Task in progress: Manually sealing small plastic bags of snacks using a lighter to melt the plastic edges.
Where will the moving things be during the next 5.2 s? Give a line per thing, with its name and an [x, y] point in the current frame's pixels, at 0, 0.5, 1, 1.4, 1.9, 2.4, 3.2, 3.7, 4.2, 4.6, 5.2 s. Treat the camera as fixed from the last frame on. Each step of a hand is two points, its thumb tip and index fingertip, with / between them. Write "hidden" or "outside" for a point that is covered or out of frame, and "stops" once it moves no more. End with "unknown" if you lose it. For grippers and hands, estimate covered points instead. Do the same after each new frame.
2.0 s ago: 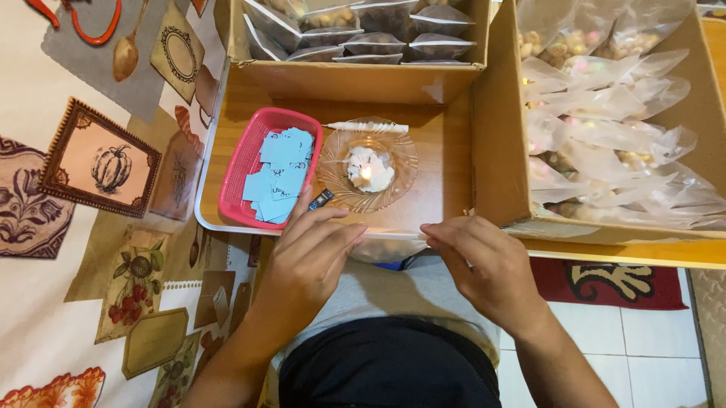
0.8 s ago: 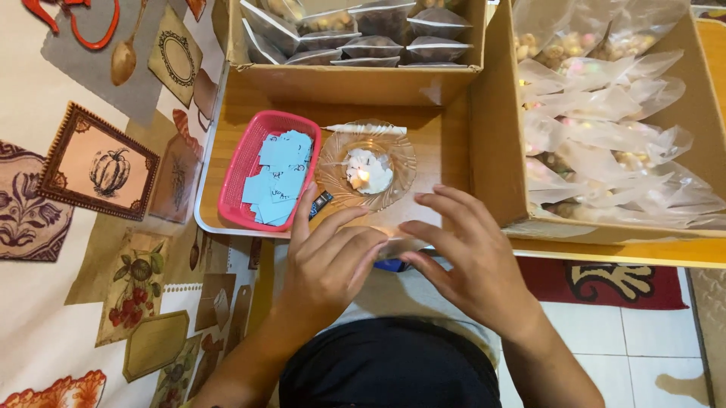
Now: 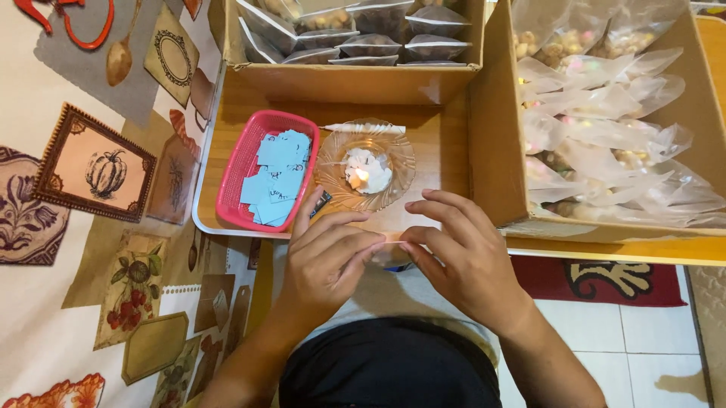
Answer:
small clear snack bag with blue label: [389, 252] [389, 247] [392, 255] [392, 263] [397, 269] [396, 255] [384, 256] [387, 247] [395, 253] [387, 259] [385, 260]
left hand: [373, 238]/[380, 245] [358, 238]/[361, 240] [353, 243]/[361, 241] [357, 250]/[359, 249] [356, 258]/[364, 269] [363, 253]/[370, 248] [358, 246]/[361, 244] [360, 239]/[363, 240] [372, 251]/[373, 252] [380, 257]/[380, 259] [382, 258]/[387, 254]
right hand: [402, 242]/[409, 237] [428, 238]/[432, 231] [440, 241]/[443, 234] [446, 252]/[442, 251] [450, 256]/[442, 267] [441, 249]/[431, 258] [419, 258]/[416, 253] [427, 239]/[423, 240] [430, 256]/[426, 245] [399, 258]/[397, 255] [401, 257]/[398, 251]

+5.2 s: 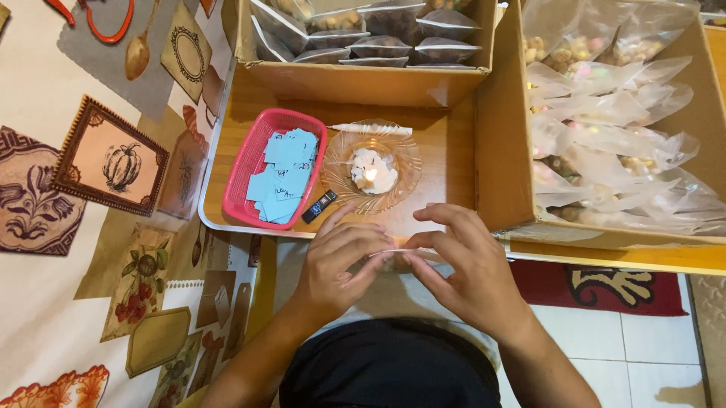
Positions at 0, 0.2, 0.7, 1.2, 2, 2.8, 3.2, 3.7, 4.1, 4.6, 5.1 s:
small clear snack bag with blue label: [395, 257] [396, 258] [397, 266] [394, 260] [394, 264] [403, 255] [395, 244] [399, 232] [398, 222] [394, 212] [389, 210]
left hand: [392, 255]/[397, 251] [386, 253]/[390, 250] [384, 256]/[388, 253] [375, 245]/[382, 242] [369, 237]/[379, 236] [370, 243]/[375, 238] [371, 227]/[375, 226] [366, 217]/[368, 219] [363, 210]/[366, 213] [355, 209]/[356, 216] [347, 207]/[347, 212]
right hand: [410, 255]/[408, 248] [419, 256]/[416, 249] [422, 253]/[419, 249] [431, 248]/[430, 244] [436, 248]/[433, 237] [440, 232]/[444, 224] [427, 213]/[427, 212] [416, 191]/[416, 194] [412, 186]/[406, 189] [387, 172]/[386, 172] [388, 170]/[384, 169]

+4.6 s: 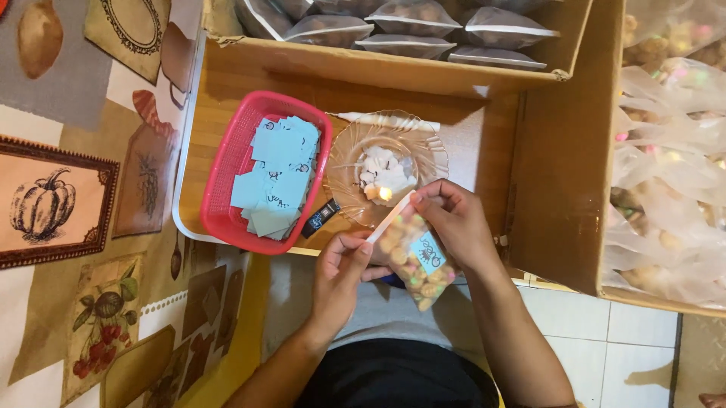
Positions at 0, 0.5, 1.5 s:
small clear snack bag with blue label: [414, 252] [407, 244] [396, 261]
left hand: [367, 244]/[366, 248] [356, 236]/[356, 239] [343, 259]/[343, 262]
right hand: [410, 199]/[408, 198] [409, 191]/[405, 189] [393, 203]/[389, 210]

